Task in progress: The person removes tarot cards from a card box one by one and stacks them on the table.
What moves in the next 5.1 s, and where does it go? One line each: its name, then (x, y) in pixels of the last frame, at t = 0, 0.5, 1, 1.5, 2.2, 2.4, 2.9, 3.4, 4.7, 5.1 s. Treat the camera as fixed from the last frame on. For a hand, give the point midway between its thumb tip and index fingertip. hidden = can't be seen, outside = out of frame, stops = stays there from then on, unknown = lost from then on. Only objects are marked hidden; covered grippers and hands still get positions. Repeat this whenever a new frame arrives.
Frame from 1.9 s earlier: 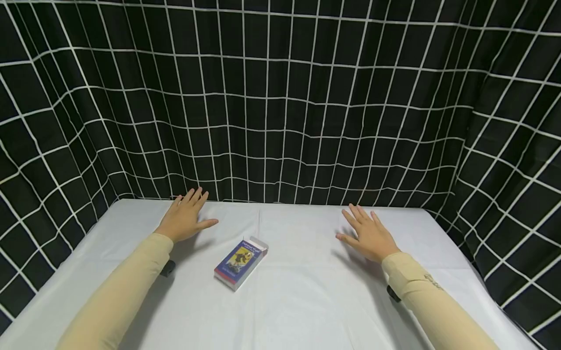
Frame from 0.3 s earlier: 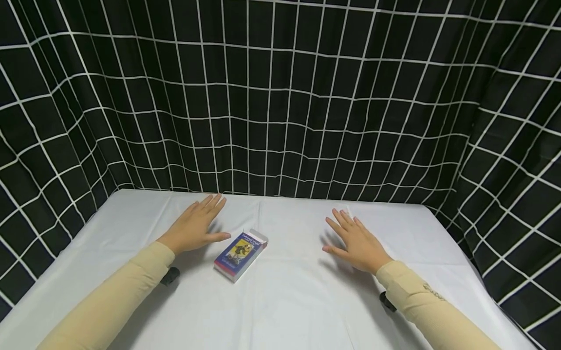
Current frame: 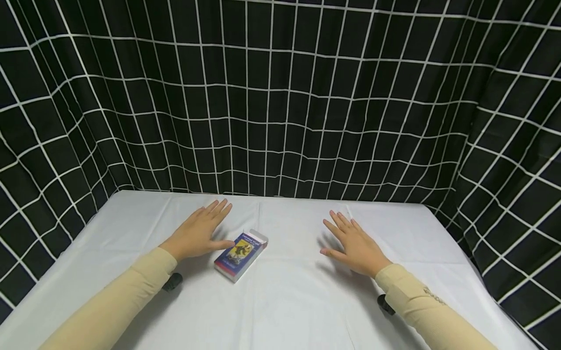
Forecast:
purple tarot card box: (240, 254) (240, 254) (240, 254) (243, 251) (244, 250) (244, 250) (244, 250) (245, 250) (254, 255) (256, 259)
right hand: (331, 230) (327, 235) (323, 239) (320, 243) (315, 245) (315, 243) (314, 241) (312, 242) (308, 237) (305, 241)

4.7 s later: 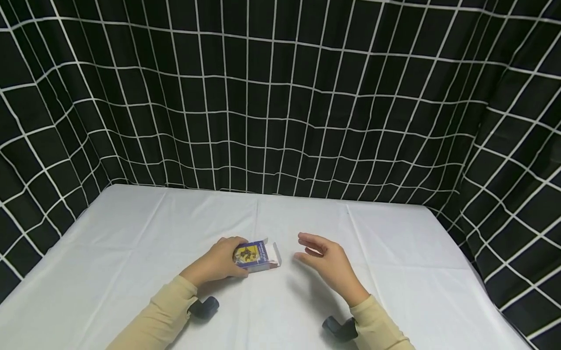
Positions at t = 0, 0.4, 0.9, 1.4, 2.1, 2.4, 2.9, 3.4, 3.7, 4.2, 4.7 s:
purple tarot card box: (251, 256) (253, 259) (260, 257) (265, 256) (268, 258) (269, 258) (271, 259) (270, 258) (266, 254) (263, 254) (259, 252)
left hand: (264, 249) (267, 252) (274, 249) (279, 248) (282, 249) (282, 250) (284, 250) (283, 250) (280, 248) (278, 247) (275, 245)
right hand: (308, 239) (304, 242) (302, 247) (303, 248) (303, 251) (304, 251) (306, 251) (307, 252) (310, 250) (315, 243) (324, 242)

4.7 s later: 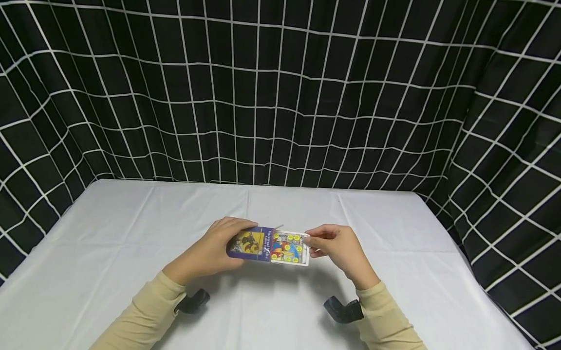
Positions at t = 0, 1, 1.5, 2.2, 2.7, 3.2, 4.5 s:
purple tarot card box: (250, 244) (244, 237) (243, 236) (243, 234) (243, 236) (244, 237) hidden
tarot card with yellow coins: (289, 248) (295, 254) (304, 246) (309, 237) (310, 236) (307, 239) (305, 241)
right hand: (314, 232) (331, 248) (334, 252) (330, 248) (329, 242) (327, 246) (324, 249)

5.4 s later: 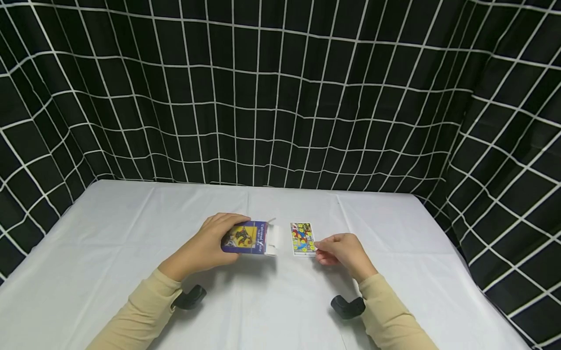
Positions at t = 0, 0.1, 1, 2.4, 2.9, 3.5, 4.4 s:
right hand: (326, 240) (321, 238) (302, 232) (288, 235) (293, 231) (297, 228) (301, 227)

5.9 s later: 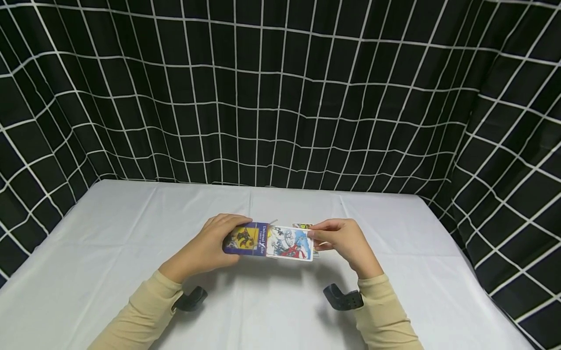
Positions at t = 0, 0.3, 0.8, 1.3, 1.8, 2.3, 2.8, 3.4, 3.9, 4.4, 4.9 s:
tarot card with blue, red and white picture: (289, 243) (288, 244) (291, 242) (297, 233) (301, 228) (305, 224) (311, 221) (310, 228) (308, 233) stops
right hand: (318, 228) (321, 232) (325, 233) (329, 230) (332, 231) (335, 230) (335, 233) (328, 237) (327, 243) (325, 248) (326, 250)

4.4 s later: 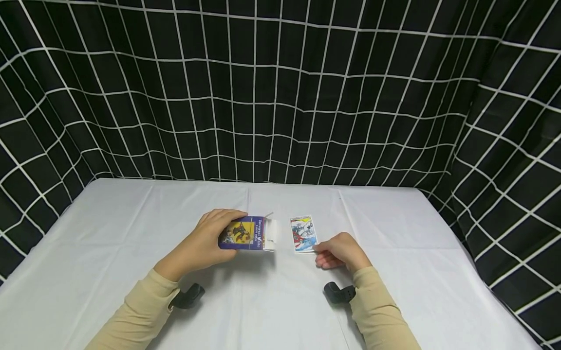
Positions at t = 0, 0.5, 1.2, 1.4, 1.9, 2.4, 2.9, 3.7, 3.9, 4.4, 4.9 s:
purple tarot card box: (242, 232) (241, 232) (242, 232) (242, 233) (242, 234) (242, 234) (244, 236) stops
right hand: (324, 244) (325, 246) (325, 248) (326, 248) (326, 249) (323, 226) (306, 224) (291, 232) (290, 232) (294, 230) (298, 228)

